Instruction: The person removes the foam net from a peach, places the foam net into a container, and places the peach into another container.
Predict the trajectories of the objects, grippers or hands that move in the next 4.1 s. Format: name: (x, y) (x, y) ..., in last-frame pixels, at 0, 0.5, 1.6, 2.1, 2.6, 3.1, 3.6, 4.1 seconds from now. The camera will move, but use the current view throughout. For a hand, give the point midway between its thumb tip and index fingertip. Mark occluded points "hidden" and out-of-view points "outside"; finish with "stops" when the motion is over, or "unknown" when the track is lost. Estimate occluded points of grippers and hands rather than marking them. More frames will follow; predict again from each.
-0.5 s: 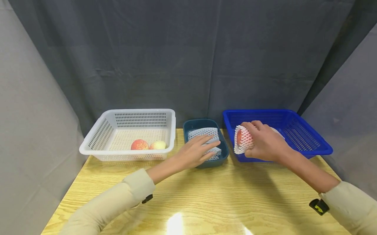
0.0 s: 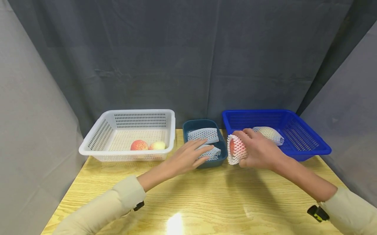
red and yellow peach: (237, 148) (229, 162) (221, 183) (219, 183) (216, 182) (214, 179) (215, 177) (214, 175)
white foam net: (236, 149) (227, 164) (217, 184) (216, 185) (212, 184) (210, 181) (212, 178) (213, 177)
left hand: (216, 152) (212, 159) (205, 172) (204, 173) (204, 173) (203, 173) (203, 173) (199, 172)
right hand: (242, 146) (233, 160) (225, 179) (224, 181) (221, 177) (218, 175) (219, 173) (228, 172)

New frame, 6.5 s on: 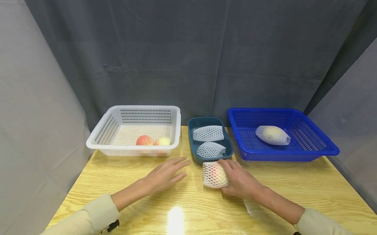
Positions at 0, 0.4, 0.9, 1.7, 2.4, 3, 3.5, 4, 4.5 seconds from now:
red and yellow peach: (219, 174) (220, 172) (221, 165) (217, 163) (214, 165) (213, 165) (204, 157) (197, 150) (186, 145)
white foam net: (215, 174) (216, 172) (217, 166) (216, 164) (214, 167) (214, 168) (213, 158) (213, 152) (211, 143)
left hand: (194, 167) (196, 162) (199, 160) (211, 162) (213, 166) (214, 167) (209, 158) (203, 153) (192, 148)
right hand: (225, 173) (226, 171) (228, 165) (223, 162) (221, 163) (219, 163) (224, 154) (226, 150) (226, 144)

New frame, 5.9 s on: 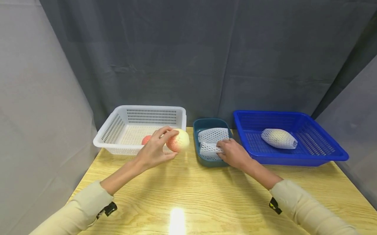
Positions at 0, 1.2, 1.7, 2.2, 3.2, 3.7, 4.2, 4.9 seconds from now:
red and yellow peach: (178, 140) (160, 133) (152, 130) (142, 128) (134, 131) (133, 135) (133, 139) (133, 139)
left hand: (183, 143) (166, 134) (161, 131) (151, 128) (142, 130) (141, 131) (141, 135) (144, 136)
right hand: (222, 150) (216, 142) (209, 141) (195, 144) (184, 146) (182, 146) (179, 146) (178, 146)

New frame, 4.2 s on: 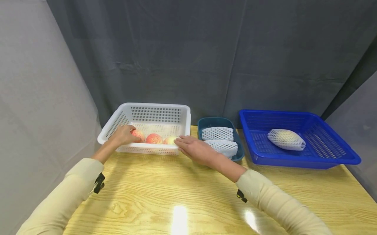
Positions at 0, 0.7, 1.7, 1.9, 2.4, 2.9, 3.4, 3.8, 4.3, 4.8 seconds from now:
left hand: (145, 133) (148, 135) (149, 133) (149, 131) (162, 123) (186, 124) (207, 127) (222, 129) (234, 134) (247, 140)
right hand: (183, 145) (183, 145) (183, 145) (183, 145) (185, 143) (202, 134) (220, 131) (234, 131) (247, 131) (257, 132)

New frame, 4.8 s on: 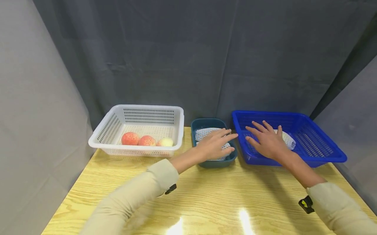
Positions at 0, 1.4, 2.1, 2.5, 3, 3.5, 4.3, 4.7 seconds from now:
pale peach in white foam net: (285, 140) (285, 140) (275, 138) stops
right hand: (250, 133) (268, 136) (272, 137) (275, 137) (278, 136) (279, 138) (284, 141) (281, 138)

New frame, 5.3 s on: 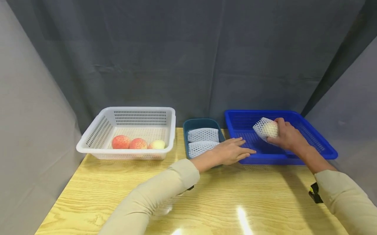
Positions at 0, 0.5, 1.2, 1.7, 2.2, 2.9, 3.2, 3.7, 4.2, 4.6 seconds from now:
pale peach in white foam net: (267, 129) (266, 125) (253, 128) (245, 132) (236, 141) (226, 161) (223, 168) (215, 178) (213, 181) (211, 180)
left hand: (256, 153) (255, 149) (240, 138) (228, 137) (216, 142) (210, 154) (208, 159) (205, 166) stops
right hand: (274, 130) (271, 127) (259, 129) (250, 133) (241, 142) (232, 161) (229, 167) (221, 176) (218, 179) (217, 176)

